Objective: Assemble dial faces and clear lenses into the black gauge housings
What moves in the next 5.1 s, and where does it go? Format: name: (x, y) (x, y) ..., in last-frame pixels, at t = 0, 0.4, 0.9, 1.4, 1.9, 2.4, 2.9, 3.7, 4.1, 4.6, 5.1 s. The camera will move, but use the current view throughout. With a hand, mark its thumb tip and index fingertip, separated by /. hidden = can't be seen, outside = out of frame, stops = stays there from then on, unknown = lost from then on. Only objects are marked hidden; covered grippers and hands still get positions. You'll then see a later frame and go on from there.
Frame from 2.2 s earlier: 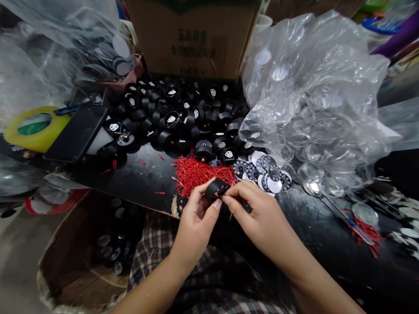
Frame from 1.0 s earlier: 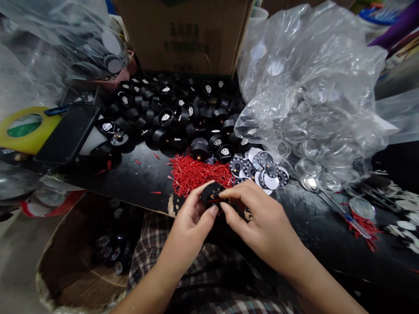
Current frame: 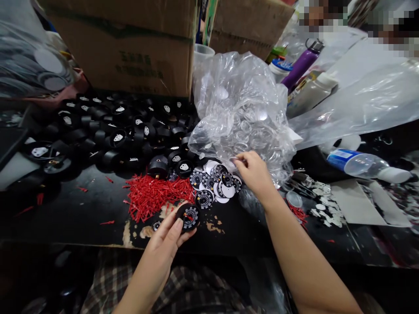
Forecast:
black gauge housing with dial: (188, 216) (181, 208) (187, 228) (119, 257) (55, 283) hidden hidden hidden hidden hidden hidden
black gauge housing: hidden hidden hidden hidden hidden (158, 224) (169, 225) (179, 218) (180, 224) (158, 237) (162, 228)
black printed dial face: hidden hidden hidden hidden hidden hidden (207, 201) (184, 221) (183, 227) (160, 236) (163, 228)
left hand: (178, 216)/(182, 206) (173, 207)/(182, 203) (192, 235)/(193, 208) (158, 260)/(163, 235) (67, 281)/(58, 263) (148, 223)/(160, 211) (162, 222)/(172, 212) (175, 222)/(178, 205) (184, 231)/(185, 213) (158, 236)/(161, 224) (162, 229)/(165, 215)
right hand: (236, 162)/(233, 160) (189, 218)/(181, 205) (189, 200)/(191, 221) (123, 251)/(154, 249) (178, 179)/(183, 163) (167, 230)/(157, 204) (210, 197)/(213, 198) (187, 213)/(188, 212) (187, 222)/(190, 216) (185, 209)/(186, 213) (181, 221)/(180, 224)

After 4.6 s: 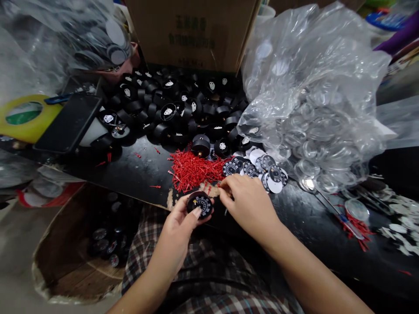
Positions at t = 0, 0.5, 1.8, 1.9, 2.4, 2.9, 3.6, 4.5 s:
black gauge housing: (199, 206) (205, 199) (188, 189) (204, 189) (176, 188) (186, 199) (207, 190) (214, 195)
black printed dial face: (201, 206) (206, 199) (189, 190) (206, 189) (178, 187) (187, 199) (209, 189) (215, 197)
red gauge needle: hidden hidden (310, 217) (336, 225) (216, 193) (202, 189) (210, 195) (215, 198)
left hand: (201, 205)/(202, 195) (205, 199)/(207, 189) (193, 188)/(193, 180) (200, 187)/(202, 180) (179, 189)/(180, 180) (183, 197)/(184, 186) (207, 194)/(207, 179) (215, 201)/(216, 184)
right hand: (223, 187)/(222, 191) (221, 197)/(220, 200) (320, 219)/(318, 225) (339, 224)/(337, 231) (223, 197)/(216, 197) (205, 191)/(207, 195) (217, 196)/(214, 204) (222, 202)/(226, 211)

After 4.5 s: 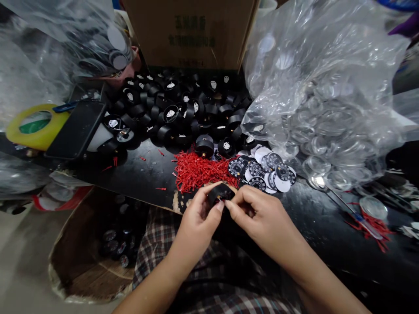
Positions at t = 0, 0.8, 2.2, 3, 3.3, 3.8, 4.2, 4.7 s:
black gauge housing: (220, 196) (230, 193) (239, 208) hidden hidden hidden hidden hidden
black gauge housing: (226, 147) (226, 147) (226, 147) (221, 166) (210, 201) (210, 200) (211, 190) (222, 195)
black printed dial face: (222, 198) (233, 195) hidden hidden hidden hidden hidden hidden
black printed dial face: hidden hidden hidden hidden hidden (248, 169) (238, 192) (227, 196)
red gauge needle: (222, 200) (233, 195) hidden hidden hidden hidden hidden hidden
clear round lens: hidden (314, 134) (240, 212) hidden hidden hidden hidden hidden
left hand: (222, 203)/(222, 185) (228, 199)/(225, 182) (246, 216)/(244, 190) (165, 211)/(172, 198) (204, 197)/(212, 190) (200, 193)/(214, 190) (203, 186)/(211, 178) (220, 199)/(220, 182)
right hand: (229, 203)/(233, 212) (305, 141)/(301, 136) (245, 181)/(243, 201) (221, 180)/(217, 157) (225, 187)/(221, 170) (256, 169)/(249, 169) (239, 186)/(232, 179) (230, 187)/(235, 189)

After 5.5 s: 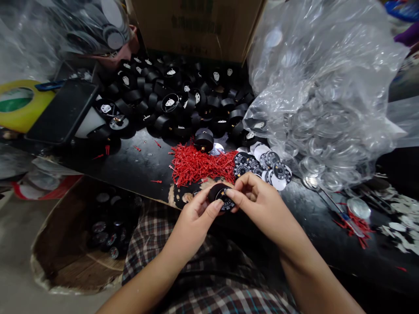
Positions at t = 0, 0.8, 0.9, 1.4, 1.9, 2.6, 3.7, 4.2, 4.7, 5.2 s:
black gauge housing: (221, 197) (215, 201) (207, 202) (180, 193) (204, 182) (213, 190) (235, 192) (238, 185) (232, 182) (235, 184)
black printed dial face: (225, 200) (219, 206) (213, 204) (184, 194) (206, 181) hidden (233, 195) (236, 185) (231, 180) (232, 184)
red gauge needle: hidden hidden hidden hidden (214, 192) (219, 195) (232, 195) (235, 185) hidden hidden
clear round lens: hidden hidden hidden hidden hidden hidden hidden (252, 168) (239, 185) (232, 184)
left hand: (223, 199)/(225, 186) (219, 207)/(223, 192) (211, 208)/(214, 193) (179, 191)/(184, 180) (203, 183)/(199, 166) (215, 196)/(216, 182) (227, 195)/(223, 179) (225, 181)/(233, 179) (223, 180)/(227, 173) (221, 182)/(228, 177)
right hand: (227, 191)/(236, 195) (223, 198)/(231, 198) (219, 200)/(222, 199) (205, 184)/(207, 189) (223, 192)/(221, 197) (222, 196)/(225, 208) (297, 145)/(295, 142) (261, 172)/(254, 161) (251, 185)/(241, 174) (245, 196)/(229, 182)

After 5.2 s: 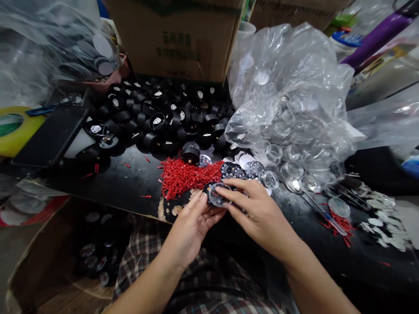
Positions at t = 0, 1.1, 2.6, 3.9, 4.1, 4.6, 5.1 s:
black gauge housing: (218, 195) (106, 239) hidden hidden hidden hidden hidden
black gauge housing: (191, 153) (191, 153) (208, 210) (214, 205) (213, 205) (166, 195) (186, 199)
black printed dial face: hidden hidden (250, 187) (218, 206) (216, 209) (167, 193) (186, 198)
left hand: (208, 194)/(214, 188) (130, 232)/(119, 211) (202, 208)/(206, 198) (210, 207)/(212, 191) (216, 212)/(217, 195) (169, 193)/(168, 182) (182, 201)/(182, 189)
right hand: (230, 205)/(215, 193) (210, 195)/(206, 204) (245, 188)/(247, 186) (219, 198)/(226, 202) (218, 202)/(226, 204) (204, 190)/(204, 192) (200, 196)/(202, 198)

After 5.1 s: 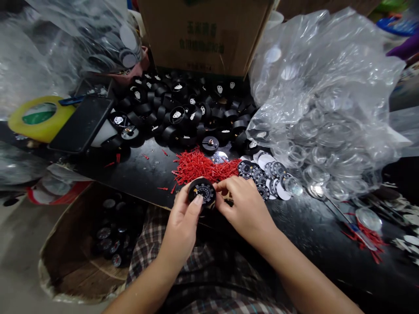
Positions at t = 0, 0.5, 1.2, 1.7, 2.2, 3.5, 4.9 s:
black gauge housing: (202, 194) (215, 191) (218, 199) (220, 195) (229, 195) (143, 229) hidden
black printed dial face: (204, 193) (217, 190) (221, 203) (227, 199) (232, 197) hidden hidden
red gauge needle: hidden (217, 197) (221, 204) (227, 200) (231, 196) hidden hidden
left hand: (200, 196)/(200, 183) (217, 194)/(216, 180) (220, 203)/(222, 189) (214, 196)/(214, 188) (227, 199)/(223, 182) (154, 227)/(156, 208) (208, 201)/(206, 184)
right hand: (216, 192)/(217, 194) (225, 198)/(223, 205) (225, 205)/(234, 220) (230, 197)/(228, 202) (292, 148)/(293, 135) (224, 193)/(218, 201) (260, 191)/(260, 176)

